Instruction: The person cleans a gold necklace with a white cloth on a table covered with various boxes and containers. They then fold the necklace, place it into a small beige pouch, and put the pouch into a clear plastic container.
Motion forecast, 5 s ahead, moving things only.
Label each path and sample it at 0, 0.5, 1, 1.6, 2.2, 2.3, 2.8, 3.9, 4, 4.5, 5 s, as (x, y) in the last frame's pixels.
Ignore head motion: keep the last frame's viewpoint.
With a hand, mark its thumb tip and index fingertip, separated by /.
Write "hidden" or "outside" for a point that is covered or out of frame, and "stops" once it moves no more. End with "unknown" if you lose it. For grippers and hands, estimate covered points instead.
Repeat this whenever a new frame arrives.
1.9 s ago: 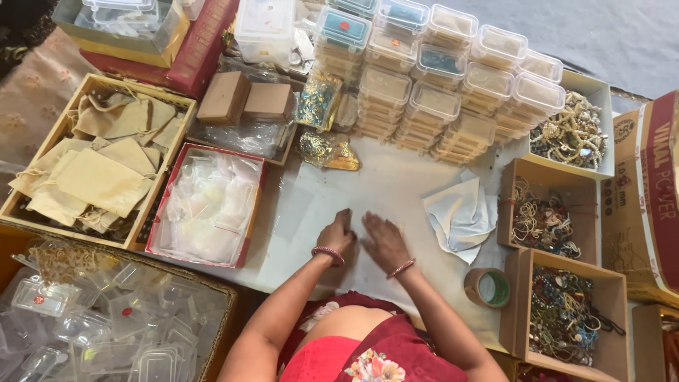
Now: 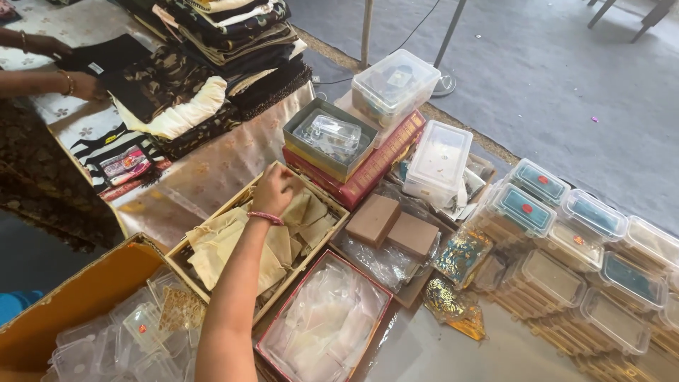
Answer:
small beige drawstring pouch: hidden hidden (314, 201) (435, 331) (431, 344) (431, 344) (431, 344) (442, 354) (448, 361) (455, 359) (476, 376)
left hand: (290, 187)/(287, 174) (301, 213)/(290, 201) (300, 198)/(302, 195) (438, 374)/(444, 368) outside outside outside (445, 368)/(441, 362) (451, 379)/(447, 373) outside/(459, 379) outside/(468, 381)

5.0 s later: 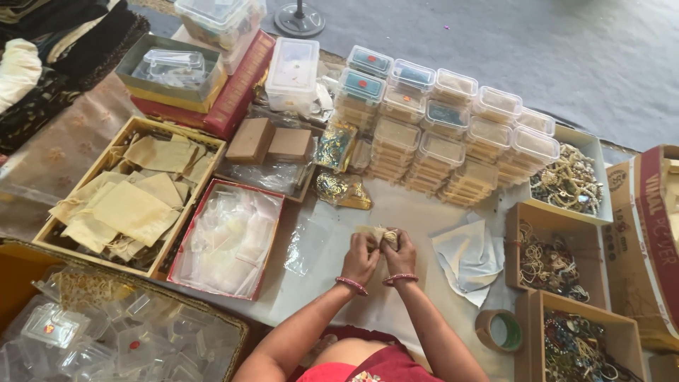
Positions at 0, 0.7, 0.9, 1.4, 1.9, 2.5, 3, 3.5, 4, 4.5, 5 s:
small beige drawstring pouch: (380, 236) (370, 238) (370, 239) (380, 255) (378, 261) (379, 261) (381, 260) (372, 259) (389, 258) (378, 254) (369, 259)
white cleaning cloth: (468, 257) (468, 257) (468, 257) (468, 257) (468, 257) (385, 230) (413, 233) (389, 249) (418, 237) (401, 241) (388, 225)
left hand: (379, 248)/(375, 241) (370, 242)/(366, 241) (366, 240)/(362, 242) (370, 248)/(370, 246) (357, 254)/(360, 246) (367, 252)/(361, 259) (367, 251)/(364, 258) (362, 256)/(362, 253) (388, 256)/(382, 252) (374, 250)/(368, 257) (364, 247)/(360, 259)
right hand: (383, 239)/(389, 230) (380, 246)/(377, 239) (377, 249)/(375, 244) (383, 262)/(386, 249) (428, 250)/(444, 239) (380, 264)/(371, 245) (407, 257)/(408, 249) (381, 294)/(380, 276) (427, 249)/(428, 241) (405, 251)/(410, 246) (372, 257)/(381, 239)

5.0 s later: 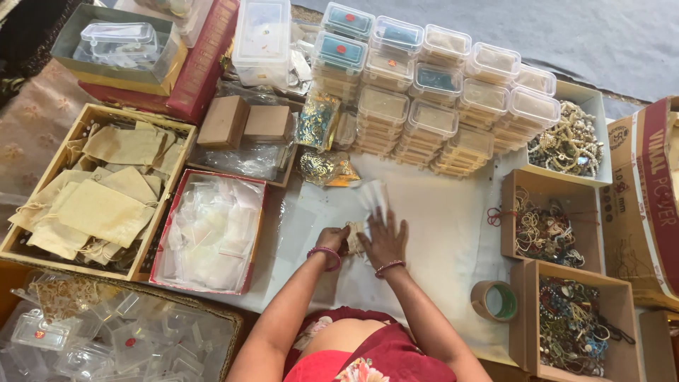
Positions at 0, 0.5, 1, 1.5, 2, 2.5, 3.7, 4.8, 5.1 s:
small beige drawstring pouch: (355, 238) (353, 237) (355, 240) (340, 213) (336, 212) (349, 224) (348, 223) (357, 239) (357, 243)
white cleaning cloth: (373, 204) (373, 232) (364, 211) (464, 210) stops
left hand: (350, 226)/(347, 239) (351, 232)/(351, 238) (349, 232)/(350, 238) (339, 229)/(341, 228) (321, 225)/(322, 215) (335, 242)/(336, 239) (345, 249)/(347, 242) (349, 235)/(348, 230) (351, 239)/(356, 221)
right hand: (358, 237)/(366, 217) (386, 263)/(366, 249) (373, 242)/(357, 227) (412, 240)/(417, 223) (357, 230)/(358, 221) (386, 235)/(383, 230) (361, 245)/(354, 239) (358, 242)/(364, 226) (358, 250)/(365, 235)

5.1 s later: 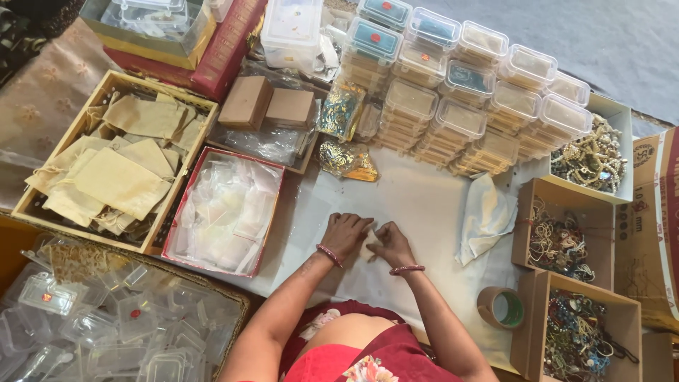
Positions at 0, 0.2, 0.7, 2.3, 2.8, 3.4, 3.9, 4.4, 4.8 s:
small beige drawstring pouch: (371, 239) (370, 239) (363, 237) (403, 198) (405, 204) stops
white cleaning cloth: (486, 216) (486, 216) (486, 216) (486, 216) (486, 216) (486, 202) (453, 232) (398, 209) (385, 202)
clear plastic container: hidden hidden hidden hidden hidden (63, 310) (373, 216) (363, 214) (357, 215)
left hand: (363, 234)/(370, 217) (364, 237)/(371, 216) (365, 240)/(363, 222) (164, 352)/(122, 351) unknown
right hand: (368, 245)/(377, 232) (368, 248)/(375, 225) (364, 252)/(363, 241) (404, 194)/(414, 185) (400, 204)/(416, 199) (440, 219)/(460, 195) (428, 250)/(427, 240) (376, 218)/(382, 209) (362, 222)/(359, 208)

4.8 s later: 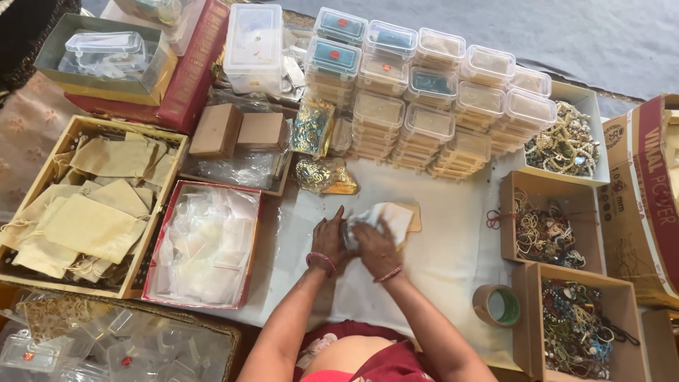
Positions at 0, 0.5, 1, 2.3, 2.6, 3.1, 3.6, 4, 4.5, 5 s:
white cleaning cloth: (380, 223) (378, 231) (380, 223) (380, 229) (380, 237) (399, 226) (378, 238) (381, 231) (378, 237) (395, 247)
left hand: (356, 251)/(340, 205) (347, 243)/(341, 203) (356, 252)/(341, 205) (346, 242)/(342, 204) (350, 248)/(343, 203) (360, 252)/(342, 202) (356, 248)/(343, 203) (355, 249)/(346, 203) (348, 244)/(344, 205) (360, 250)/(346, 204)
right hand: (360, 241)/(354, 227) (351, 245)/(342, 234) (365, 236)/(354, 224) (347, 235)/(341, 225) (358, 257)/(348, 242) (385, 234)/(379, 223) (370, 247)/(365, 241) (370, 221)/(365, 216) (356, 243)/(348, 230) (372, 251)/(369, 243)

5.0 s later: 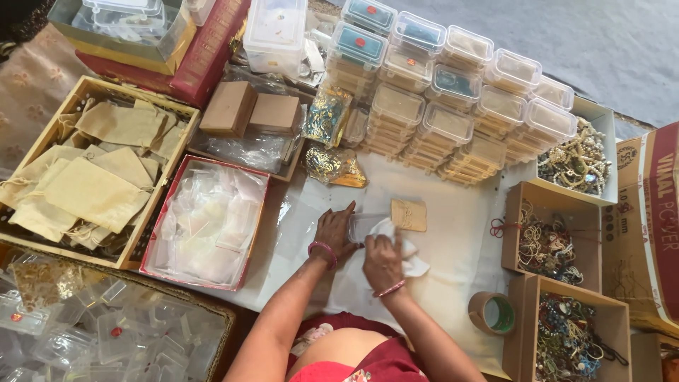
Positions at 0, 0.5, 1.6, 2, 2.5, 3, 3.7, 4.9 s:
white cleaning cloth: (397, 247) (388, 245) (392, 232) (379, 242) (388, 245) (396, 235) (388, 249) (375, 224)
left hand: (361, 247)/(351, 200) (361, 249)/(350, 200) (360, 248)/(350, 200) (351, 242)/(351, 200) (359, 254)/(346, 200) (363, 254)/(348, 203) (360, 256)/(354, 205) (364, 260)/(353, 222)
right hand: (373, 250)/(370, 241) (387, 235)/(385, 228) (387, 232)/(383, 224) (354, 250)/(351, 238) (386, 241)/(378, 232) (399, 248)/(395, 246) (406, 218)/(395, 214) (376, 217)/(376, 206)

